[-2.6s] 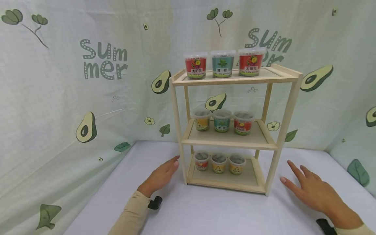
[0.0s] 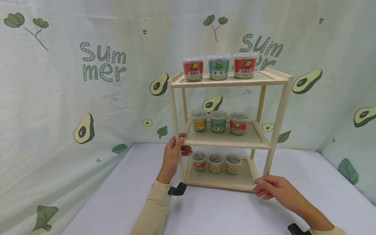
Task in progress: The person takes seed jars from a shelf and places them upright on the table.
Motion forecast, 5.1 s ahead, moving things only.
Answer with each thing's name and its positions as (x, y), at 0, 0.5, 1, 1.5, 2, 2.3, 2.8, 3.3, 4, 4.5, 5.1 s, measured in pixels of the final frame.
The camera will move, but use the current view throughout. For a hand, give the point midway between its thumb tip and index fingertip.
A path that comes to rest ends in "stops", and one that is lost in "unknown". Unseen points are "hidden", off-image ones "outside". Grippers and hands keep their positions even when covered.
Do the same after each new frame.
right hand: (259, 185) (244, 178) (245, 169) (245, 164) (244, 162) (242, 162) (239, 161) (239, 161) (240, 161) (241, 161) (243, 160)

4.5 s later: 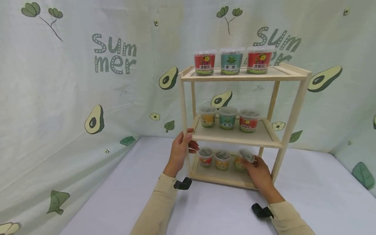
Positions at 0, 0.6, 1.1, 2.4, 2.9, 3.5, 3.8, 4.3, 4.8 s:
seed jar with yellow label: (243, 160) (244, 159) (244, 160) (241, 160) (239, 164) (232, 167) (230, 167) (225, 167) (217, 168)
right hand: (249, 159) (251, 159) (251, 159) (250, 158) (247, 159) (239, 161) (237, 161) (233, 162) (222, 164)

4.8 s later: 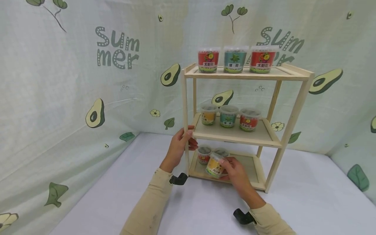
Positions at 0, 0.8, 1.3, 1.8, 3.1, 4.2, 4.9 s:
seed jar with yellow label: (216, 166) (199, 175) (196, 178) stops
right hand: (222, 162) (203, 170) (199, 174) (198, 177) (198, 176) (220, 167) (232, 162)

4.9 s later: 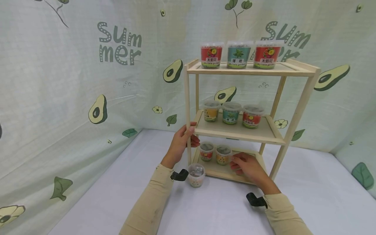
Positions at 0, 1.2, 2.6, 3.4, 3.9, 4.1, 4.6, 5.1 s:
seed jar with yellow label: (223, 155) (223, 155) (224, 155) (229, 154) (231, 154) stops
right hand: (234, 159) (229, 154) (227, 154) (233, 153) (236, 154) (236, 154) stops

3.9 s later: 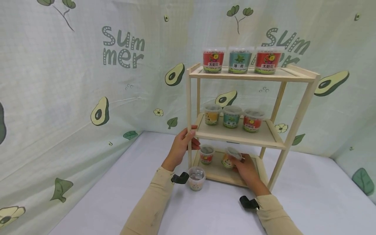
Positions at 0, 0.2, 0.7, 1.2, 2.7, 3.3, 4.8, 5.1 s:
seed jar with yellow label: (231, 157) (231, 158) (232, 158) (234, 159) (233, 161) (230, 164) (219, 176) (218, 177)
right hand: (236, 157) (237, 157) (237, 156) (239, 156) (239, 156) (236, 159) (222, 171) (221, 173)

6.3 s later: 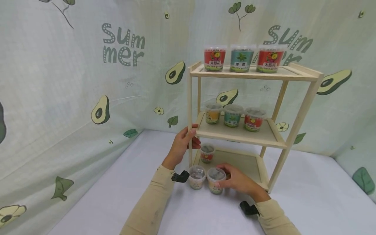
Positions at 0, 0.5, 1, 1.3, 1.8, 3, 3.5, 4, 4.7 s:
right hand: (217, 178) (218, 177) (217, 179) (218, 178) (222, 167) (213, 150) (209, 150) (209, 152) (216, 150)

